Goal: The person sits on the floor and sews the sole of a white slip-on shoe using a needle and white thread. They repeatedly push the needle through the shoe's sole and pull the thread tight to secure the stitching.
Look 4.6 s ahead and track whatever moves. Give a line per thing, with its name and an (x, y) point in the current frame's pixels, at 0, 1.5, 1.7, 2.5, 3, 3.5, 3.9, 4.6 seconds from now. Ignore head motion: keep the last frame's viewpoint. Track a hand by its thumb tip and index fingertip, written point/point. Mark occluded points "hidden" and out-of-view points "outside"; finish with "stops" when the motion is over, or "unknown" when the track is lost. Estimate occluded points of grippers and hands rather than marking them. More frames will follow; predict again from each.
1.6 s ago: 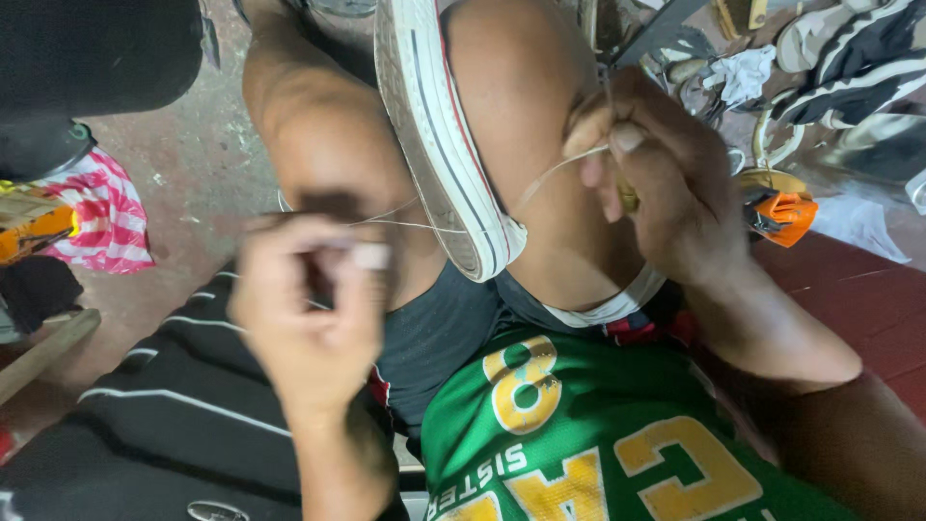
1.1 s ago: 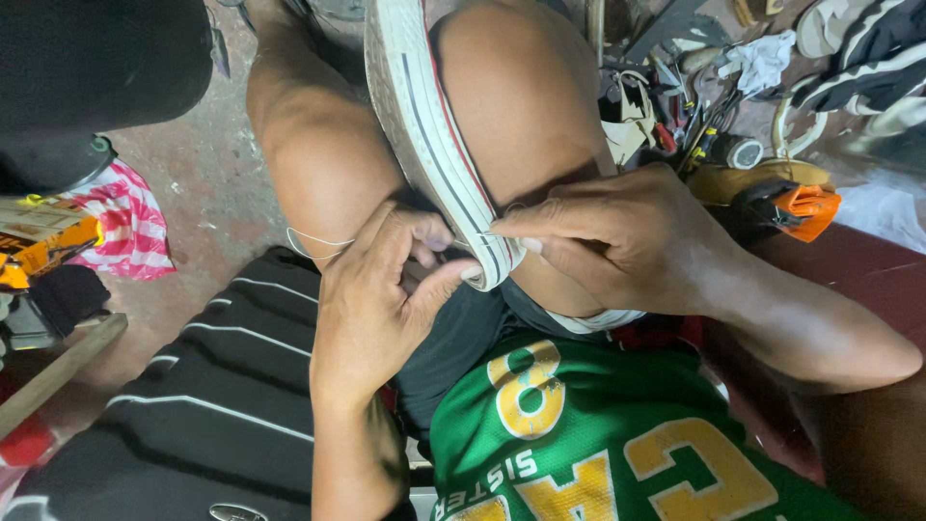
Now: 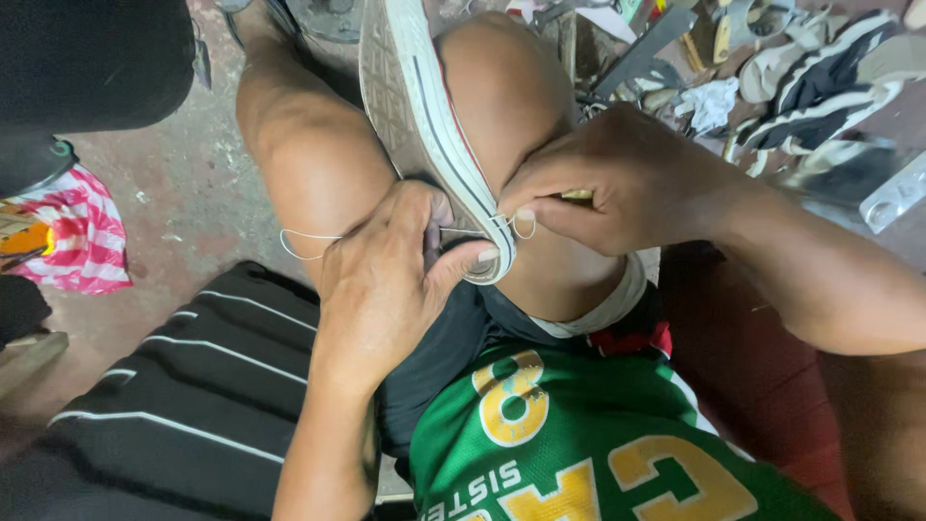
white canvas shoe: (431, 137) (428, 145) (430, 140) (429, 143) (415, 135) (433, 133) (422, 114) (423, 116)
wooden-handled sewing awl: (561, 197) (546, 207) (517, 221) (488, 219) (530, 199) (600, 210) (577, 218) (580, 245)
white thread: (460, 230) (422, 268) (442, 255) (456, 242) (453, 239) (507, 207) (504, 229) (492, 263)
left hand: (491, 247)/(435, 217) (331, 269)/(361, 278) (392, 238)/(411, 226) (438, 236)/(422, 217) (471, 253)/(429, 219) (498, 268)/(423, 207) (490, 238)/(478, 223) (468, 259)/(450, 178)
right hand: (527, 214)/(504, 206) (517, 228)/(503, 213) (519, 230)/(500, 216) (512, 226)/(520, 208) (505, 229)/(567, 202) (558, 222)/(628, 215) (525, 242)/(583, 216) (535, 264)/(539, 250)

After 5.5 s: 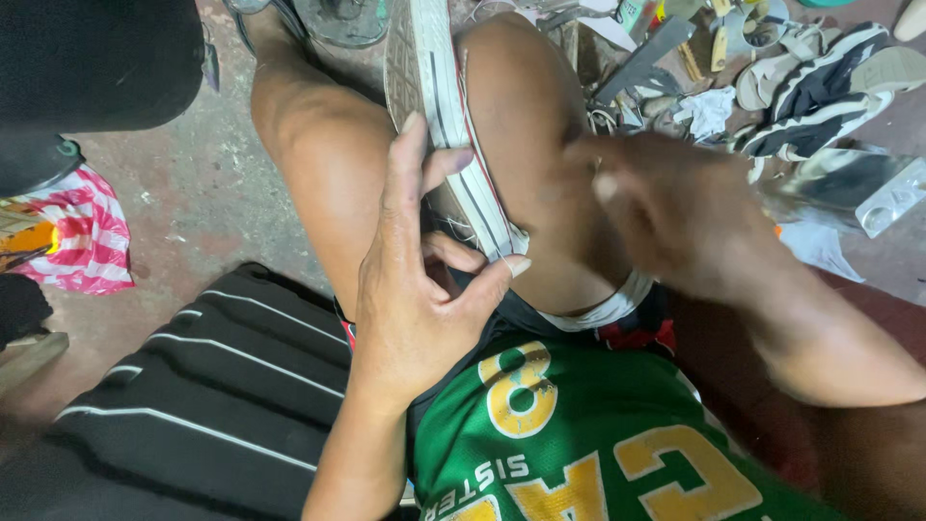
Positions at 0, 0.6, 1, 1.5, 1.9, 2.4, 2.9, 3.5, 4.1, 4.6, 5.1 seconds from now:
white canvas shoe: (451, 123) (439, 137) (439, 137) (443, 139) (442, 140) (444, 137) (442, 127) (438, 140) (445, 141) (447, 152) (456, 146)
wooden-handled sewing awl: (554, 242) (532, 242) (536, 228) (538, 227) (538, 223) (525, 225) (501, 229) (567, 218) (544, 224) (522, 228) (559, 211)
white thread: (460, 227) (462, 229) (469, 226) (475, 227) (469, 229) (448, 239) (373, 244) (442, 204) (427, 210) (422, 208) (448, 206)
left hand: (516, 267)/(404, 117) (433, 231)/(424, 209) (444, 228)/(432, 217) (455, 229)/(441, 213) (450, 233)/(438, 217) (384, 265)/(395, 270) (277, 238)/(247, 287) (454, 235)/(426, 239) (459, 235)/(421, 262) (452, 233)/(427, 261) (421, 207)/(418, 230)
right hand: (599, 170)/(575, 152) (485, 285)/(488, 209) (480, 264)/(480, 199) (484, 261)/(481, 199) (485, 260)/(482, 197) (471, 255)/(468, 197) (463, 248)/(461, 197) (549, 252)/(518, 156) (499, 217)/(459, 197) (540, 237)/(517, 220) (536, 233)/(527, 235)

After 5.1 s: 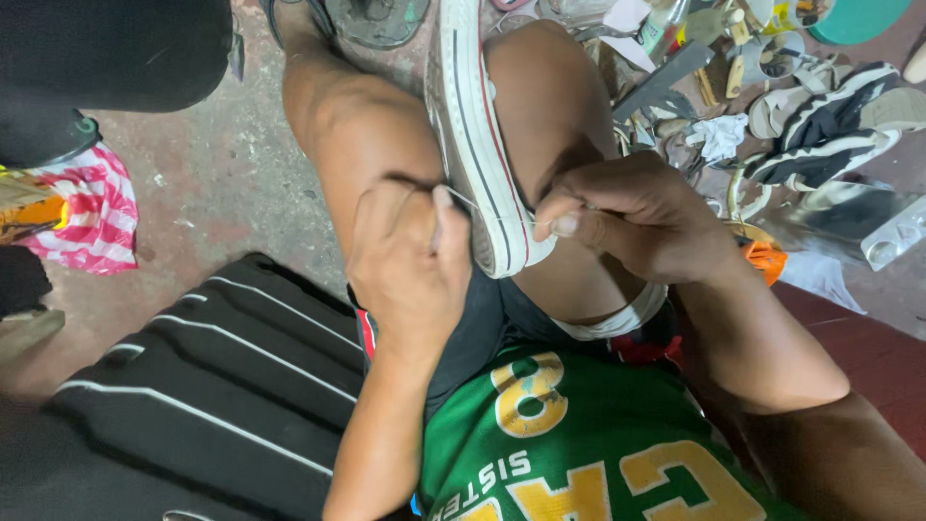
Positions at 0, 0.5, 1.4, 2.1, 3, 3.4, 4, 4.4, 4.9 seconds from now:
wooden-handled sewing awl: (576, 210) (617, 193) (551, 162) (587, 139) hidden hidden hidden (591, 209) (586, 187)
white thread: (466, 201) (550, 224) (472, 234) (471, 232) (411, 114) (407, 115) (404, 122) (399, 136) (401, 138)
left hand: (440, 201)/(435, 223) (479, 240)/(452, 217) (508, 239)/(433, 241) (508, 237)/(431, 239) (527, 274)/(465, 242) (528, 274)/(464, 237) (510, 256)/(460, 230) (527, 250)/(466, 227) (526, 251)/(467, 220)
right hand: (553, 230)/(542, 233) (605, 212)/(584, 243) (540, 185)/(553, 215) (575, 158)/(577, 195) (568, 246)/(533, 218) (580, 249)/(533, 213) (582, 258)/(536, 210) (571, 207)/(545, 203) (539, 212)/(564, 206)

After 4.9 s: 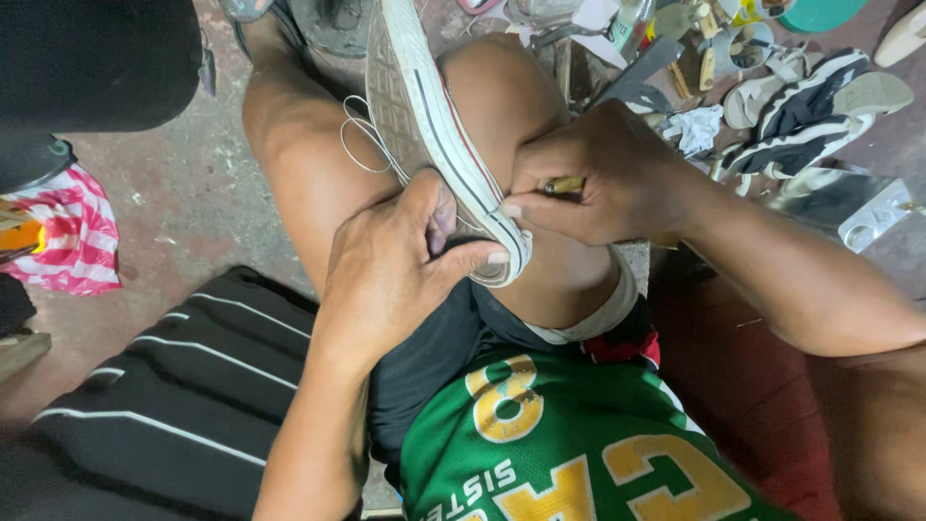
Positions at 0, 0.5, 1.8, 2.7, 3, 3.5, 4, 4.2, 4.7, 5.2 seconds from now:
white canvas shoe: (431, 139) (431, 142) (447, 150) (439, 157) (435, 157) (437, 159) (432, 153) (432, 156) (444, 146) (440, 144)
wooden-handled sewing awl: (558, 187) (551, 193) (563, 197) (549, 210) (481, 222) (479, 221) (493, 213) (516, 201) (574, 199) (532, 232)
white thread: (368, 142) (368, 132) (473, 222) (424, 261) (442, 245) (453, 239) (462, 233) (450, 228) (457, 220) (512, 242)
left hand: (499, 252)/(438, 223) (499, 245)/(437, 219) (446, 216)/(436, 198) (358, 274)/(371, 274) (410, 231)/(422, 224) (438, 238)/(431, 232) (443, 242)/(436, 236) (455, 239)/(428, 217) (492, 249)/(434, 194) (476, 242)/(468, 230)
right hand: (512, 213)/(537, 206) (508, 211)/(545, 201) (519, 212)/(530, 204) (510, 220)/(513, 213) (514, 233)/(510, 222) (521, 229)/(508, 219) (500, 237)/(543, 207) (501, 235)/(573, 202) (538, 225)/(612, 198) (520, 270)/(552, 217)

